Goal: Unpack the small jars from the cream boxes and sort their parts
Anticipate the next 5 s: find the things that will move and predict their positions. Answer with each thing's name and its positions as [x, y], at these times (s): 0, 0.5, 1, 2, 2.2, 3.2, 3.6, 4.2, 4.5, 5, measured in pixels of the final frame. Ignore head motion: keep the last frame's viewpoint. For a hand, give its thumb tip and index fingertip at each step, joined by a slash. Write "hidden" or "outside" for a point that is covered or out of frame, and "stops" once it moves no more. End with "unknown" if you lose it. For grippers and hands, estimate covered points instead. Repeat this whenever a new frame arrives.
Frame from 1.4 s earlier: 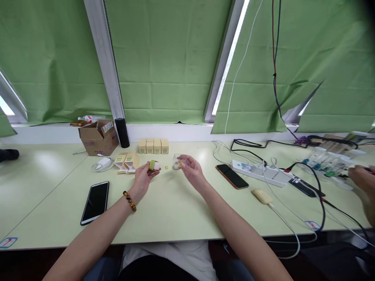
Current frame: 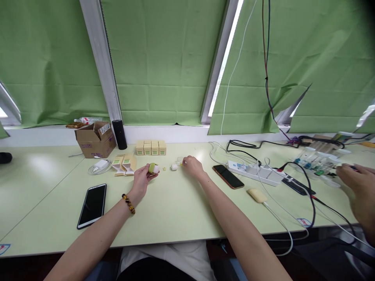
green jar base: [152, 168] [152, 168] [152, 168] [163, 169] [164, 171] [164, 167] [162, 168] hidden hidden hidden
pinkish white inner cup: [156, 169] [156, 169] [157, 168] [162, 174] [161, 175] [160, 168] [159, 169] [161, 171] stops
left hand: [150, 163]/[154, 166] [149, 163]/[153, 166] [153, 166]/[157, 167] [159, 171]/[163, 165] [162, 177]/[164, 165] [160, 171]/[158, 161] [159, 172]/[162, 164] [160, 174]/[166, 166] stops
right hand: [185, 163]/[183, 164] [185, 160]/[182, 157] [159, 179]/[160, 165] [165, 175]/[160, 167] [167, 175]/[161, 165] [162, 171]/[164, 161] [161, 171]/[160, 164] [164, 171]/[159, 163] stops

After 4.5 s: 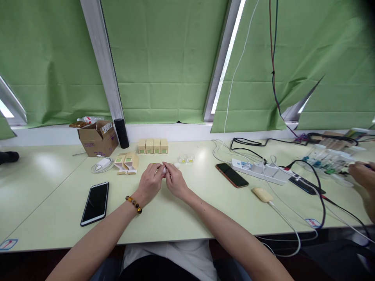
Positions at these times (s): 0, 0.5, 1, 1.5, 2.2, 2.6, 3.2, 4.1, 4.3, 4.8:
green jar base: hidden hidden [165, 168] [169, 163] [158, 184] [158, 188] stops
pinkish white inner cup: [164, 171] [164, 170] [160, 168] [151, 161] [159, 155] [168, 157] hidden hidden hidden hidden
left hand: [162, 173]/[168, 165] [161, 172]/[167, 166] [159, 170]/[162, 164] [154, 163]/[153, 158] [161, 156]/[159, 152] [169, 158]/[169, 160] [169, 160]/[169, 160] [178, 168]/[176, 163] [177, 162]/[175, 158] [176, 162]/[175, 158]
right hand: [167, 170]/[160, 162] [168, 169]/[160, 162] [163, 174]/[161, 162] [168, 166]/[168, 159] [157, 191]/[155, 183] [158, 195]/[154, 187] stops

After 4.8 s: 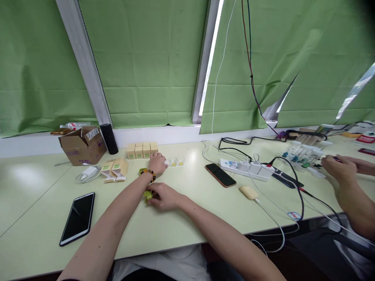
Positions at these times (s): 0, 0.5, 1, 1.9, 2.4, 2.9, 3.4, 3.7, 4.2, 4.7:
green jar base: [149, 195] [149, 195] [152, 171] [149, 174] [149, 172] [155, 171] [151, 173] [150, 172] [153, 173] [151, 175]
left hand: [167, 165]/[166, 162] [159, 156]/[158, 153] [141, 164]/[144, 169] [144, 177]/[149, 164] [150, 178]/[144, 166] [148, 174]/[147, 168] [151, 177]/[149, 165] [146, 172]/[150, 169] [149, 175]/[149, 171] [148, 177]/[148, 179]
right hand: [149, 203]/[143, 194] [149, 203]/[144, 193] [153, 176]/[152, 166] [154, 179]/[151, 171] [148, 177]/[153, 167] [159, 168]/[156, 166] [155, 169]/[156, 172] [148, 180]/[151, 166] [150, 180]/[152, 168] [149, 182]/[149, 170]

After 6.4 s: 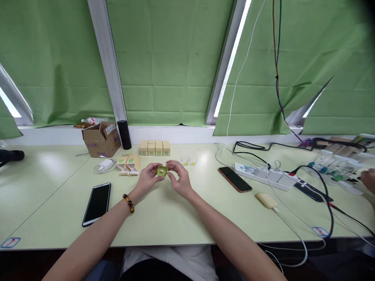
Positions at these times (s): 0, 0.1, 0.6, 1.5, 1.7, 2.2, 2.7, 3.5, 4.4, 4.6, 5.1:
green jar base: [162, 171] [161, 172] [162, 174] [149, 164] [149, 163] [148, 163] [149, 163] [144, 162] [138, 153] [137, 153] [143, 156]
left hand: [165, 178]/[161, 166] [165, 178]/[161, 167] [165, 178]/[164, 170] [152, 168]/[150, 160] [152, 168]/[150, 160] [151, 167]/[149, 160] [150, 167]/[148, 159] [147, 166]/[145, 159] [134, 152]/[142, 155] [133, 152]/[141, 155] [144, 160]/[143, 152]
right hand: [168, 173]/[166, 166] [167, 173]/[163, 170] [167, 173]/[163, 174] [170, 160]/[166, 161] [167, 163]/[164, 164] [171, 169]/[168, 169] [170, 167]/[167, 168] [162, 166]/[160, 165] [162, 165]/[159, 164] [167, 178]/[164, 177] [167, 188]/[163, 187]

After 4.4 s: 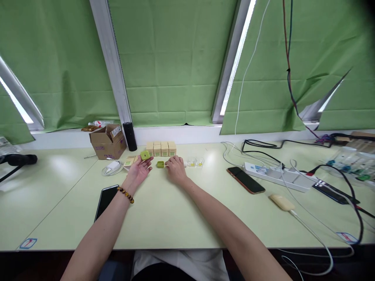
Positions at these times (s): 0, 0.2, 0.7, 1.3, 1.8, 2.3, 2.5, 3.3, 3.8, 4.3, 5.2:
green jar base: [145, 155] [144, 155] [150, 159] [155, 163] stops
small cream box: [172, 151] [172, 151] [172, 151] [172, 151] [172, 151] [172, 151] [172, 151] [172, 151] [172, 151] [174, 151] [169, 181]
left hand: [141, 154]/[148, 157] [139, 155]/[147, 157] [151, 162]/[149, 154] [154, 165]/[152, 164] [152, 167]/[150, 165] [150, 167]/[151, 165] [152, 162]/[153, 157] [168, 157]/[170, 146] [168, 156]/[172, 150] [169, 153]/[173, 149] [166, 172]/[161, 174]
right hand: [168, 166]/[165, 166] [174, 180]/[171, 178] [174, 190]/[170, 189] [174, 190]/[170, 189] [174, 190]/[170, 189] [174, 191]/[170, 190] [175, 190]/[170, 190] [174, 191]/[170, 189] [174, 191]/[170, 189] [174, 191]/[170, 189] [173, 190]/[170, 172]

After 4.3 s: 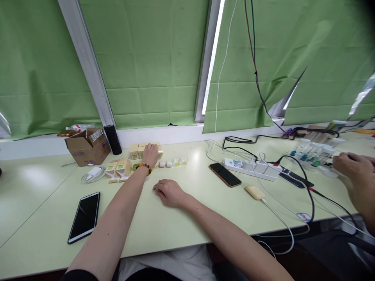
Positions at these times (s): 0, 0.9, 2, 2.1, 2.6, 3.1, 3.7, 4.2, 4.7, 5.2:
small cream box: [159, 152] [153, 183] [154, 176] [154, 177] [156, 180] [154, 176] [156, 180] [157, 178] [157, 176] [156, 175]
left hand: [155, 155]/[158, 150] [150, 174]/[145, 176] [156, 184]/[149, 168] [154, 185]/[150, 170] [151, 185]/[154, 177] [150, 184]/[154, 173] [151, 185]/[159, 177] [150, 186]/[153, 173] [150, 185]/[155, 170] [148, 182]/[152, 167]
right hand: [159, 192]/[155, 191] [158, 191]/[154, 173] [158, 184]/[160, 165] [160, 185]/[158, 168] [167, 183]/[158, 173] [161, 181]/[160, 166] [161, 186]/[160, 165] [163, 177]/[165, 163] [170, 171]/[167, 163] [162, 180]/[162, 183]

